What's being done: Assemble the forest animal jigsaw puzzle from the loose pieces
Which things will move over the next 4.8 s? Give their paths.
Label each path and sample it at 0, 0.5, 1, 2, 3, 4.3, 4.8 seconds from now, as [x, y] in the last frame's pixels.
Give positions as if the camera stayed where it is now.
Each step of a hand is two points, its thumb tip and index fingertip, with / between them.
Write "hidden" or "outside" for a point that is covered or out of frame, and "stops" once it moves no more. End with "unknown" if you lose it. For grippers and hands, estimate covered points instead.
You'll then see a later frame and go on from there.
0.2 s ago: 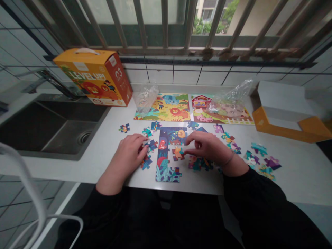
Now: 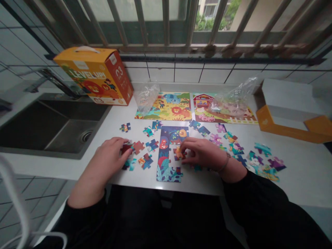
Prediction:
orange animal puzzle piece: [178, 153] [181, 153] [200, 129] [205, 129] stops
dark blue puzzle piece with orange patch: [146, 161] [146, 161] [146, 161] [145, 161] [184, 145] [183, 149] [184, 149]
left hand: [132, 149]/[130, 144] [136, 154]/[133, 142] [141, 151]/[140, 145] [147, 167]/[144, 158] [185, 148]/[183, 148] [180, 156]/[183, 147] [180, 156]/[182, 146]
right hand: [183, 162]/[184, 156] [186, 159]/[189, 156] [199, 133]/[207, 133] [203, 130]/[211, 133] [186, 154]/[185, 147] [187, 155]/[188, 152] [188, 155]/[187, 152]

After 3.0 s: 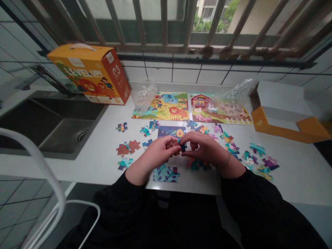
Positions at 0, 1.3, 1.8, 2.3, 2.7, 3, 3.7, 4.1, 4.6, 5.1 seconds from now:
orange animal puzzle piece: [202, 130] [202, 130] [202, 130] [202, 130] [202, 130] [202, 130] [202, 130] [202, 130] [203, 131] [177, 151]
left hand: [182, 148]/[180, 147] [177, 156]/[180, 146] [177, 156]/[179, 146] [177, 155]/[180, 146] [177, 155]/[180, 146] [177, 155]/[180, 146] [176, 154]/[180, 146] [177, 154]/[180, 146] [177, 154]/[180, 146] [156, 139]/[158, 136]
right hand: [183, 154]/[182, 147] [184, 155]/[185, 152] [185, 154]/[184, 152] [184, 155]/[182, 149] [185, 155]/[181, 149] [185, 155]/[181, 150] [183, 151]/[180, 150] [202, 132]/[198, 131] [203, 134]/[205, 127] [181, 159]/[183, 156]

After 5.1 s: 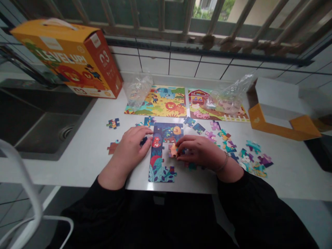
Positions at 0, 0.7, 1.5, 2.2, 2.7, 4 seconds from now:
orange animal puzzle piece: [174, 150] [168, 158] [168, 160] [169, 159] [168, 147] [176, 155]
left hand: [152, 138]/[154, 134] [159, 149]/[160, 147] [159, 149]/[160, 146] [160, 149]/[160, 147] [160, 150]/[160, 147] [172, 164]/[174, 156]
right hand: [178, 159]/[180, 156] [172, 166]/[173, 163] [171, 162]/[168, 159] [174, 159]/[170, 156] [173, 146]/[170, 147] [184, 139]/[182, 139]

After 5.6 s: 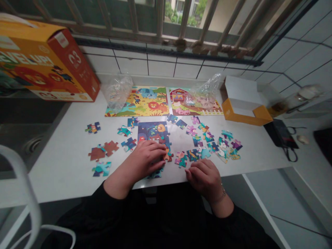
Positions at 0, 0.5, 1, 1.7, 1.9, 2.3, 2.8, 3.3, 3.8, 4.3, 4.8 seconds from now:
brown bear face puzzle piece: [111, 147] [111, 147] [110, 149] [130, 149] [152, 153] [155, 143] stops
left hand: [164, 162]/[167, 156] [164, 161]/[166, 159] [117, 152]/[112, 143] [127, 158]/[126, 149] [147, 163]/[148, 151] [150, 153]/[150, 144] [150, 153]/[150, 145] [150, 152]/[152, 142] [154, 156]/[160, 148] [144, 155]/[149, 144] [101, 156]/[92, 147]

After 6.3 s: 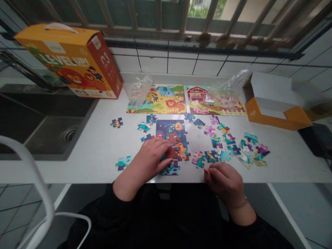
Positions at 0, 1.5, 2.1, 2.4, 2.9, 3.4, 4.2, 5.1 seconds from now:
left hand: [170, 159]/[173, 149] [169, 150]/[170, 150] [171, 150]/[171, 152] [173, 151]/[172, 153] [175, 162]/[178, 159] [169, 161]/[173, 153] [181, 169]/[184, 158] [177, 169]/[182, 160]
right hand: [206, 170]/[208, 176] [206, 170]/[208, 176] [206, 170]/[208, 176] [206, 170]/[208, 176] [206, 169]/[209, 176] [206, 170]/[208, 176] [207, 170]/[209, 176] [215, 165]/[212, 163]

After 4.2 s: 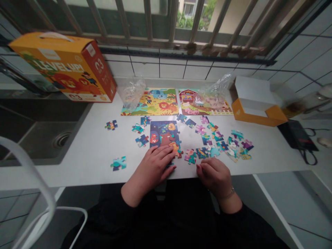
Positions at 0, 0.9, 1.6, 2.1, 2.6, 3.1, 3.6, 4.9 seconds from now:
teal and orange puzzle piece: [213, 127] [213, 127] [214, 127] [188, 161] [174, 165] [173, 168] stops
left hand: [174, 166]/[177, 156] [171, 166]/[175, 158] [168, 164]/[173, 158] [162, 165]/[166, 162] [164, 167]/[167, 164] [165, 168]/[167, 165] [167, 171]/[172, 166] [167, 172]/[170, 170]
right hand: [199, 166]/[200, 171] [205, 161]/[203, 159] [212, 130]/[212, 126] [188, 163]/[187, 154] [180, 166]/[168, 160] [177, 172]/[173, 169] [182, 172]/[173, 172] [176, 177]/[171, 174]

